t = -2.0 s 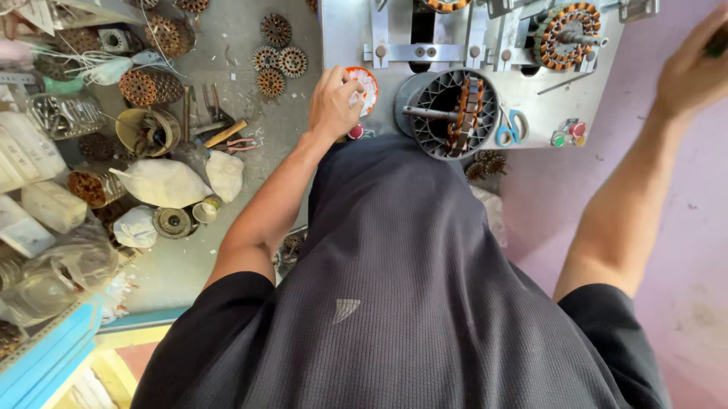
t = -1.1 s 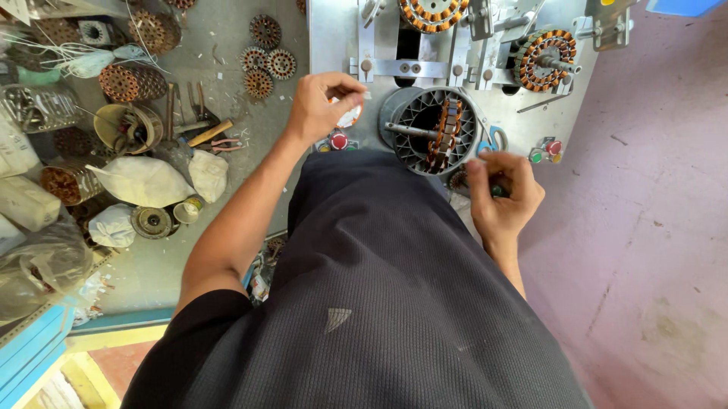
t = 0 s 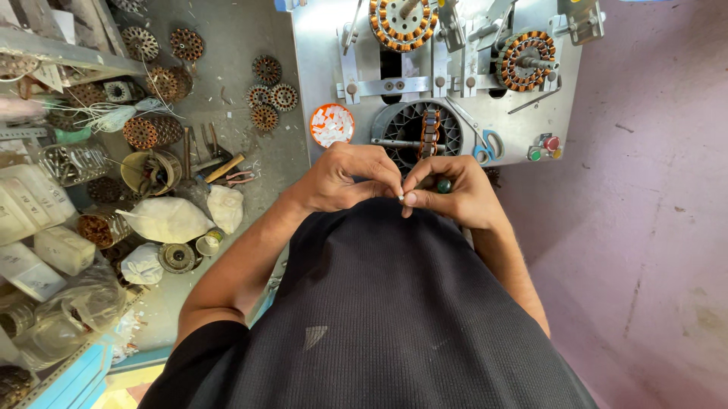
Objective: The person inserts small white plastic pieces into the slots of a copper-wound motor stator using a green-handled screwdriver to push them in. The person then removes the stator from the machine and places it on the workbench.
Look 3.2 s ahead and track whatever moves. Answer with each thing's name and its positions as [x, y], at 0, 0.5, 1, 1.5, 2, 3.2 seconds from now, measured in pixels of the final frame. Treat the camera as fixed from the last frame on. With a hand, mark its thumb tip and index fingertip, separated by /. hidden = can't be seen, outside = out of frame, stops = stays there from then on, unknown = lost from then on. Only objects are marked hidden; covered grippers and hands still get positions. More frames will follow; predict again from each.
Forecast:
green-handled screwdriver: [442, 186] [446, 184] [439, 186] [465, 182] [459, 192] [470, 199]
left hand: [391, 195]/[396, 190] [398, 186]/[400, 176] [405, 190]/[407, 181] [346, 130]/[346, 125] [402, 179]/[404, 159] [425, 178]/[425, 162]
right hand: [407, 199]/[409, 192] [409, 184]/[409, 181] [413, 178]/[409, 172] [434, 164]/[426, 158] [427, 169]/[434, 164] [431, 179]/[440, 169]

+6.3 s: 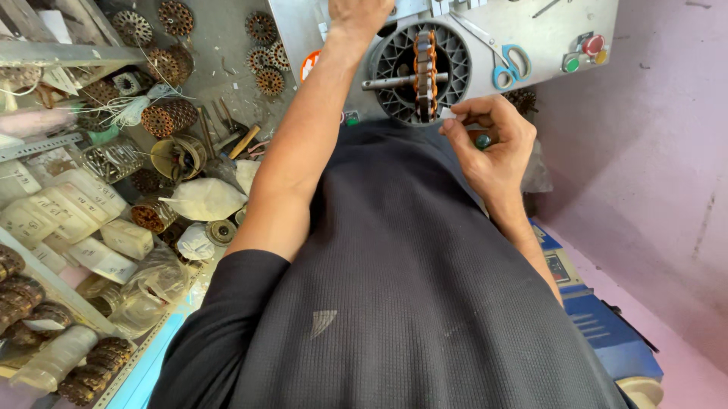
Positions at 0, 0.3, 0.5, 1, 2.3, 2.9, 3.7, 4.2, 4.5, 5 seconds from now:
green-handled screwdriver: [483, 142] [478, 147] [472, 133] [457, 112] [469, 83] [461, 68] [513, 100] [518, 116] [514, 114] [481, 129]
copper-wound stator with shaft: [425, 76] [425, 76] [425, 76] [413, 83] [407, 92] [406, 96] [423, 102] [440, 96] [447, 80] [439, 88]
small white plastic piece: [447, 112] [446, 120] [442, 98] [425, 81] [424, 99] [421, 100] hidden hidden hidden hidden
right hand: [450, 122]/[458, 114] [448, 121]/[456, 113] [445, 102]/[454, 94] [430, 83]/[436, 78] [427, 99]/[432, 86] [421, 94]/[429, 83] [531, 92]/[549, 75] [498, 113]/[572, 95] [489, 105]/[573, 105] [463, 113]/[503, 142]

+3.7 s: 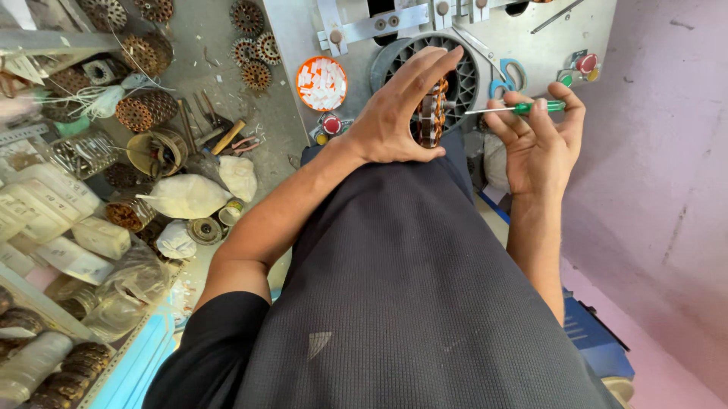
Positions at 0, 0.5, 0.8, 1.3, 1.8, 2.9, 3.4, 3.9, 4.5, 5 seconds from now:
green-handled screwdriver: [518, 109] [525, 127] [526, 128] [491, 141] [517, 96] [497, 101] [696, 382] [669, 223] [566, 172] [545, 174]
copper-wound stator with shaft: [431, 111] [450, 105] [457, 90] [448, 97] [442, 92] [444, 102] [469, 95] stops
left hand: [441, 153]/[452, 51] [456, 134]/[475, 51] [455, 124]/[469, 47] [442, 102]/[460, 68] [438, 96]/[454, 72] [440, 97]/[453, 73] [343, 90]/[338, 77] [342, 88]/[338, 83] [345, 96]/[341, 86] [369, 91]/[365, 84]
right hand: [537, 103]/[553, 85] [506, 124]/[579, 109] [498, 117]/[587, 123] [472, 124]/[514, 156] [489, 90]/[552, 88] [487, 97]/[540, 92] [630, 372]/[679, 375] [651, 218]/[670, 203] [540, 161]/[538, 150] [517, 159]/[507, 147]

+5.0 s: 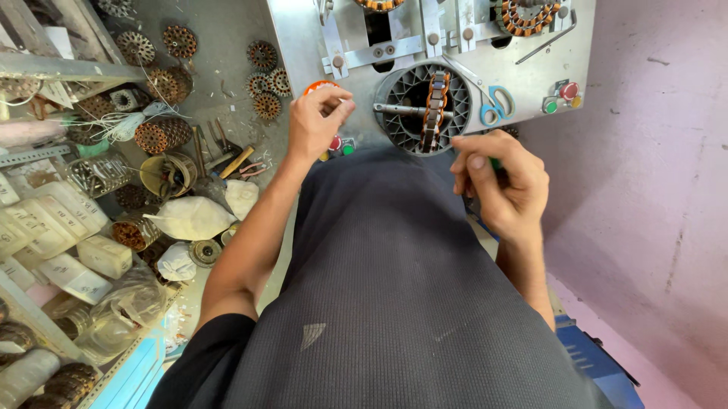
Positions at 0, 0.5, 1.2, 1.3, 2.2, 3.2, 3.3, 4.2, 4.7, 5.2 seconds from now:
green-handled screwdriver: [495, 165] [478, 162] [458, 160] [464, 160] [471, 154] [462, 144] [466, 136] [486, 124] [482, 114] [464, 121]
copper-wound stator with shaft: [435, 110] [435, 110] [435, 110] [435, 110] [437, 118] [436, 132] stops
small white plastic piece: [342, 101] [429, 150] [434, 150] [433, 150] [446, 128] [445, 129] [447, 128] [451, 133] [443, 130] hidden
left hand: [352, 105]/[350, 100] [423, 146]/[424, 134] [424, 147]/[427, 141] [427, 146]/[429, 139] [430, 128]/[440, 104] [436, 129]/[451, 111] [436, 128]/[451, 111] [433, 139]/[452, 110] [426, 142]/[450, 102] [421, 114]/[447, 98]
right hand: [472, 153]/[461, 141] [432, 146]/[437, 142] [438, 145]/[444, 143] [440, 146]/[447, 143] [447, 131]/[456, 128] [451, 136]/[454, 134] [455, 135]/[458, 131] [453, 131]/[460, 122] [445, 125]/[456, 118] [444, 126]/[456, 112]

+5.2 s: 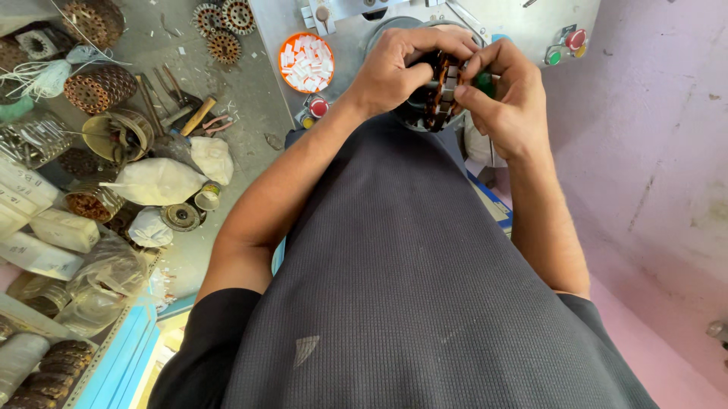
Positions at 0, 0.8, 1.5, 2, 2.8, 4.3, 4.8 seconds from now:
green-handled screwdriver: [483, 84] [515, 119] [513, 103] [526, 61] [541, 86] [515, 107] [516, 109]
copper-wound stator with shaft: [445, 90] [453, 78] [459, 91] [457, 89] [466, 74] stops
left hand: [431, 75]/[465, 55] [444, 119]/[470, 33] [443, 94]/[465, 66] [445, 85]/[464, 65] [325, 59]/[316, 44] unknown
right hand: [459, 90]/[475, 73] [490, 105]/[575, 111] [489, 98]/[545, 99] [503, 64]/[591, 17] [528, 70]/[525, 62] [501, 91]/[501, 86] [502, 94]/[501, 89]

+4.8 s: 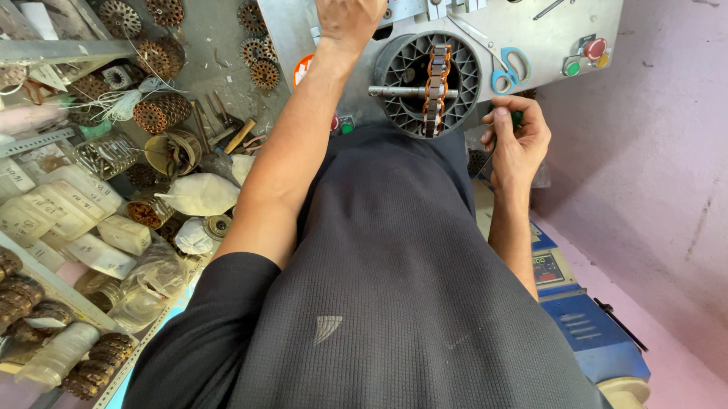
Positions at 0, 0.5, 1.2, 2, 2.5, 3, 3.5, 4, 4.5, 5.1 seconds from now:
green-handled screwdriver: [514, 120] [506, 135] [501, 120] [474, 152] [465, 145] [482, 150] [485, 131] [468, 128] [485, 95] [497, 84]
small white plastic piece: hidden hidden hidden [433, 125] [434, 128] [439, 130] [459, 98] [453, 95] [453, 97] [456, 102]
right hand: [499, 106]/[498, 101] [492, 121]/[492, 115] [484, 105]/[485, 101] [440, 125]/[447, 118] [443, 122]/[447, 120] [441, 132]/[453, 123] [462, 103]/[472, 98] [456, 102]/[461, 100] [459, 100]/[466, 93] [457, 98]/[469, 90]

